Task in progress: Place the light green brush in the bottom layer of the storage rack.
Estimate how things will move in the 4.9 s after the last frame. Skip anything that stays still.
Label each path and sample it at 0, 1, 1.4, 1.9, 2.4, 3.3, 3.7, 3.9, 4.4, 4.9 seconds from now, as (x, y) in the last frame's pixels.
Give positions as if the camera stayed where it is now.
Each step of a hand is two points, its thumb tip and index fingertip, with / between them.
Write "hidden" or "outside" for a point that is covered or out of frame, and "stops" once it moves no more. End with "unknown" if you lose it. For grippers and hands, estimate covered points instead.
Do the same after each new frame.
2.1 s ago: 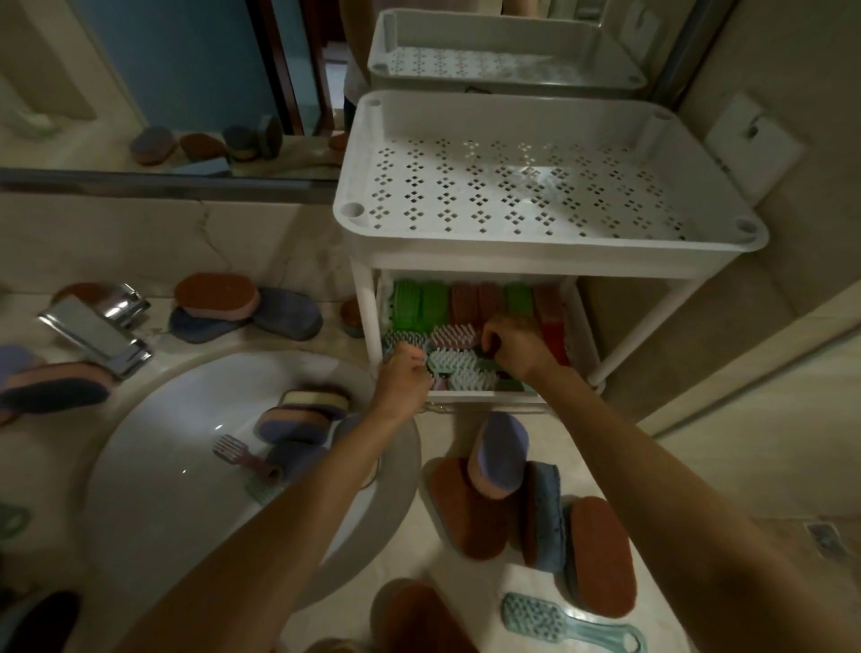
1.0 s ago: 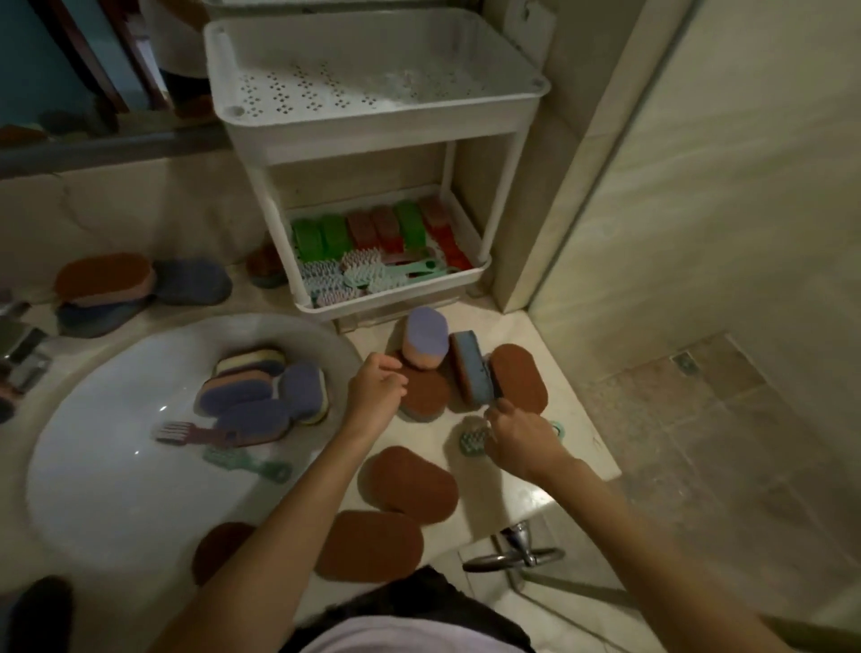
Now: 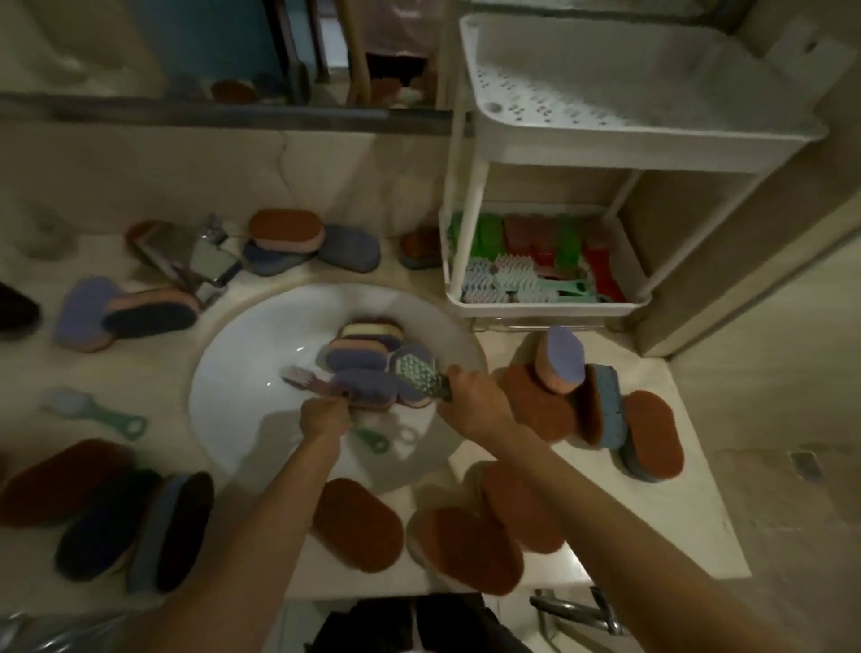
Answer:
light green brush: (439, 384) (438, 366) (492, 332) (596, 262) (576, 261) hidden hidden hidden hidden hidden
light green brush: (361, 434) (335, 428) (365, 348) (522, 310) (544, 289) (581, 248) (575, 264) stops
left hand: (345, 398)/(338, 403) (348, 428)/(308, 435) (374, 347)/(340, 348) (530, 310)/(527, 306) (551, 289)/(544, 280) (548, 265)/(547, 254) (515, 286)/(520, 265) (512, 286)/(518, 269) (513, 283)/(523, 265) (424, 312)/(439, 306)
right hand: (445, 395)/(450, 380) (438, 377)/(445, 355) (488, 342)/(496, 310) (609, 271)/(597, 245) (575, 261)/(575, 247) (605, 256)/(593, 246) (612, 269)/(603, 261) (605, 273)/(595, 269) (603, 290)/(590, 277) (477, 301)/(477, 301)

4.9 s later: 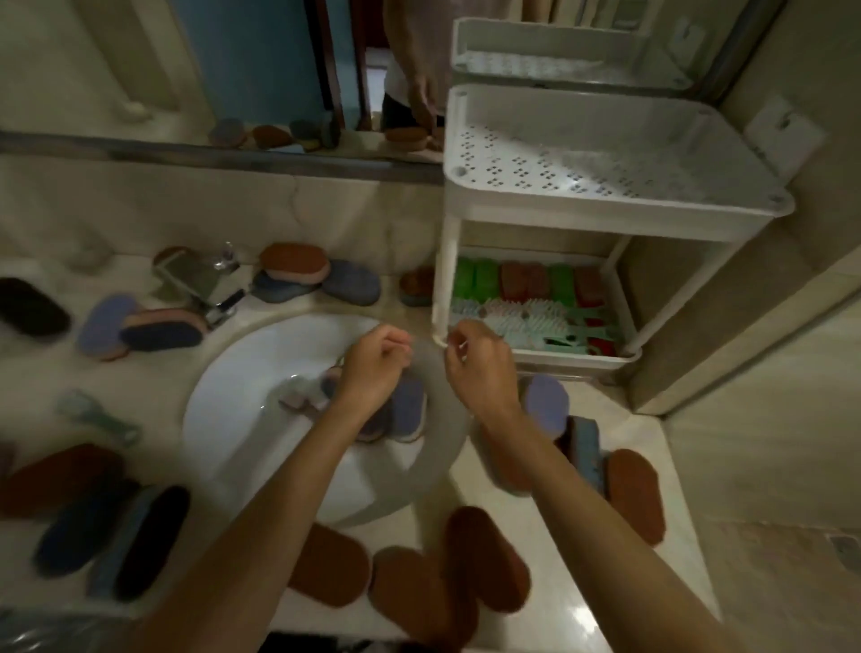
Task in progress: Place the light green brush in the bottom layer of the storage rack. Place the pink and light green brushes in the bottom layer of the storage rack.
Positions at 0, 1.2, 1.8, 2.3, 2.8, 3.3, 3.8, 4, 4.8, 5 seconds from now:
light green brush: (98, 417) (114, 385) (216, 378) (274, 364) (438, 377) (500, 341) (513, 310) (518, 311) (546, 321) (547, 313)
pink brush: (304, 404) (287, 401) (324, 415) (380, 394) (541, 399) (580, 339) (562, 320) (566, 322) stops
left hand: (400, 351)/(414, 347) (115, 391)/(129, 386) (215, 368)/(226, 366) (264, 365)/(275, 353) (433, 384)/(438, 376) (495, 345)/(493, 333) (502, 314)/(502, 297) (501, 312)/(502, 300) (556, 331)/(567, 325) (564, 326)/(566, 321)
right hand: (452, 345)/(454, 345) (248, 406)/(233, 423) (309, 408)/(315, 402) (345, 394)/(368, 379) (517, 393)/(543, 386) (581, 331)/(611, 322) (569, 301)/(591, 307) (585, 300)/(601, 308) (569, 333)/(566, 293) (580, 334)/(576, 310)

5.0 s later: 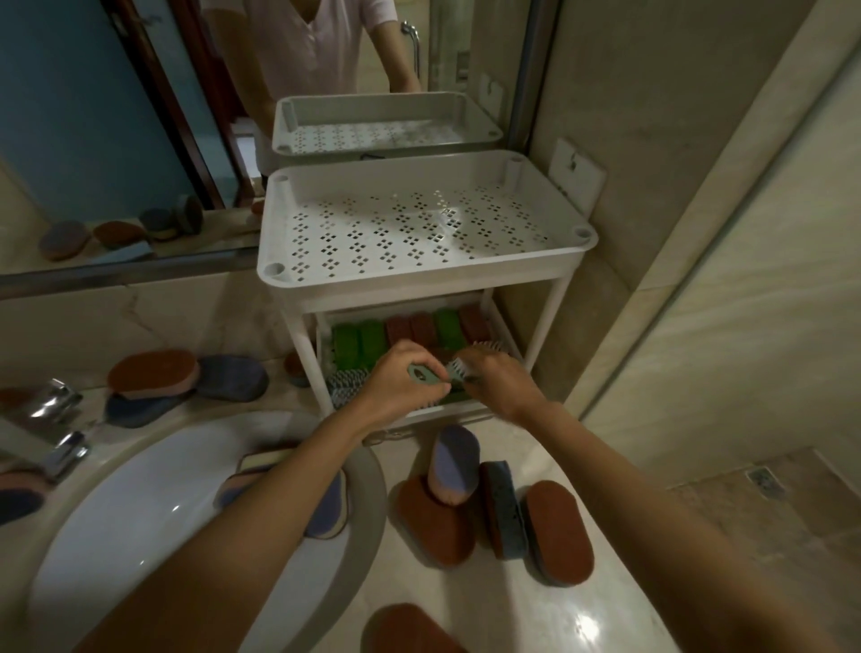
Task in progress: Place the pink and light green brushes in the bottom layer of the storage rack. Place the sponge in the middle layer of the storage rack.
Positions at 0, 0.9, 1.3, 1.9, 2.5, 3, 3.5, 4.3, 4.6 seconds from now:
light green brush: (422, 374) (439, 368) (429, 372) (429, 372) hidden hidden hidden hidden hidden
pink sponge with purple and brown faces: (455, 464) (455, 464) (455, 464) (452, 462) (409, 257) (363, 215) (347, 229) (320, 205) (318, 202)
blue sponge with brown top: (502, 509) (502, 509) (502, 509) (509, 477) (494, 295) (438, 209) (425, 220) (379, 201) (377, 198)
left hand: (443, 382)/(443, 377) (420, 366)/(429, 370) (427, 412)/(427, 427) (448, 467)/(442, 468) (402, 316)/(369, 242) (360, 233)/(358, 196) (350, 258)/(357, 214) (325, 227)/(320, 172) (345, 213)/(325, 181)
right hand: (465, 382)/(457, 358) (496, 369)/(494, 356) (491, 424)/(503, 408) (505, 494)/(527, 459) (484, 300)/(534, 261) (447, 191)/(479, 174) (422, 236)/(419, 206) (375, 222)/(370, 183) (372, 223)/(372, 174)

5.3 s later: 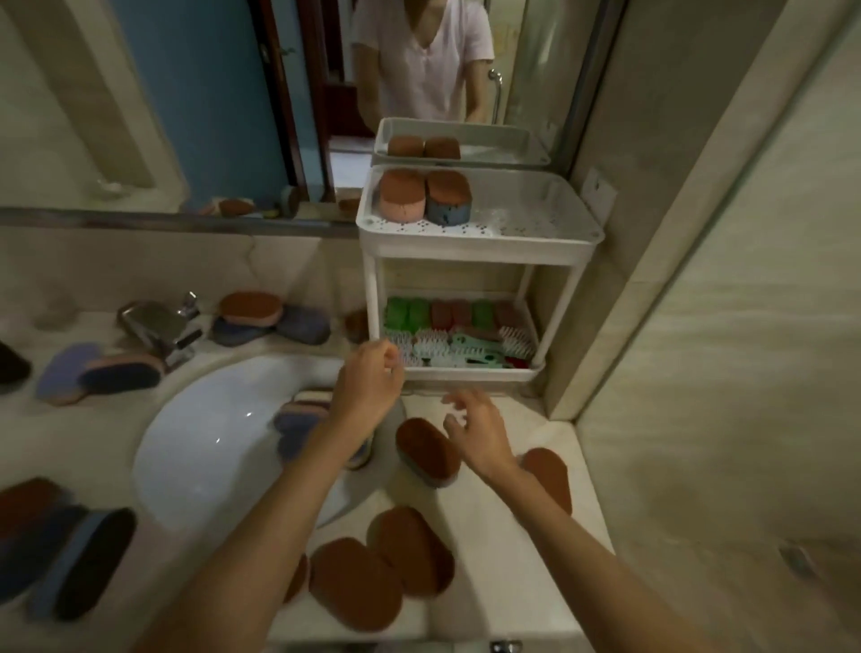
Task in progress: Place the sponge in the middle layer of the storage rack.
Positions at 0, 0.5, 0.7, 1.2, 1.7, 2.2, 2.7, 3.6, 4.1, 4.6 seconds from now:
yellow sponge with brown top: (355, 583) (371, 592) (374, 569) (376, 547) (410, 362) (432, 162) (425, 173) (528, 151) (535, 196) (531, 194)
pink sponge with brown top: (412, 551) (409, 545) (415, 535) (439, 521) (479, 373) (517, 162) (493, 195) stops
left hand: (391, 355)/(395, 361) (368, 553)/(334, 525) (380, 551)/(358, 504) (408, 563)/(364, 488) (442, 370)/(373, 304) (457, 130)/(393, 110) (431, 130)/(388, 140) (502, 125)/(507, 130) (488, 201)/(497, 184) (486, 181)/(492, 162)
right hand: (447, 413)/(444, 401) (406, 567)/(403, 514) (416, 554)/(415, 501) (437, 547)/(444, 487) (469, 410)/(489, 352) (506, 172)/(529, 136) (481, 195)/(489, 171) (507, 167)/(543, 142) (521, 185)/(537, 180) (519, 198)/(525, 169)

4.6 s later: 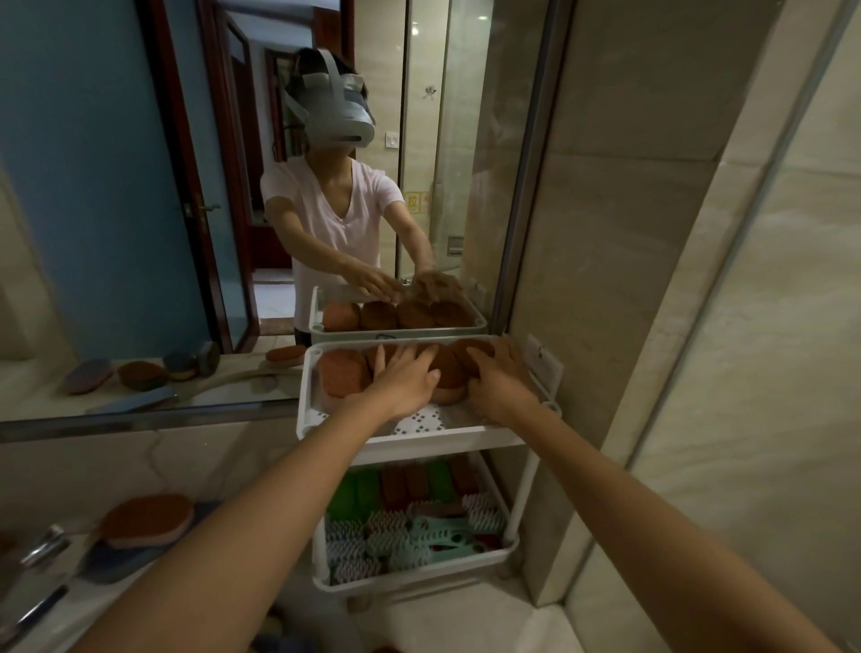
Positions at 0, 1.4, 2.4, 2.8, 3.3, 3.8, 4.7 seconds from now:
pink sponge with brown top: hidden outside (402, 401) (394, 407) (395, 420) stops
blue sponge with brown top: hidden outside (490, 377) (479, 386) (478, 406) (489, 405) (489, 405)
left hand: (434, 365)/(436, 340) outside (406, 425)/(398, 340) (419, 417)/(409, 372) (424, 449)/(421, 399) (445, 546)/(445, 502) outside
right hand: (468, 376)/(468, 344) outside (491, 416)/(495, 365) (478, 405)/(467, 358) (472, 430)/(465, 409) (508, 599)/(509, 562) outside

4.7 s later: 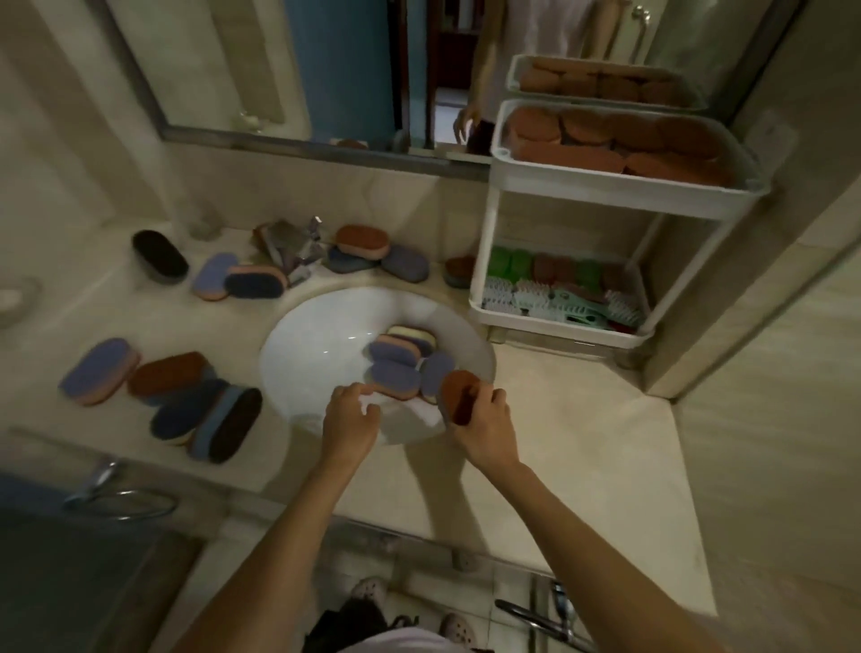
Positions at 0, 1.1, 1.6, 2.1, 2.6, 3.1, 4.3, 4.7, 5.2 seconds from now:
blue sponge with brown top: (460, 399) (337, 389) (372, 307) (483, 98) (621, 65) (600, 87) (595, 83) stops
blue sponge with brown top: (226, 423) (275, 444) (315, 323) (427, 118) (539, 79) (543, 106) (546, 100) (546, 99) (547, 93)
left hand: (368, 404)/(368, 392) (275, 434)/(259, 410) (315, 297)/(303, 289) (421, 73)/(407, 74) (528, 48)/(516, 49) (526, 81)/(521, 97) (538, 87)/(531, 73) (538, 86)/(530, 70) (533, 70)/(529, 67)
right hand: (447, 420)/(477, 390) (318, 404)/(358, 372) (358, 332)/(390, 309) (459, 134)/(507, 85) (602, 69)/(640, 39) (589, 90)/(610, 70) (577, 90)/(593, 81) (580, 89)/(580, 100) (588, 89)/(587, 82)

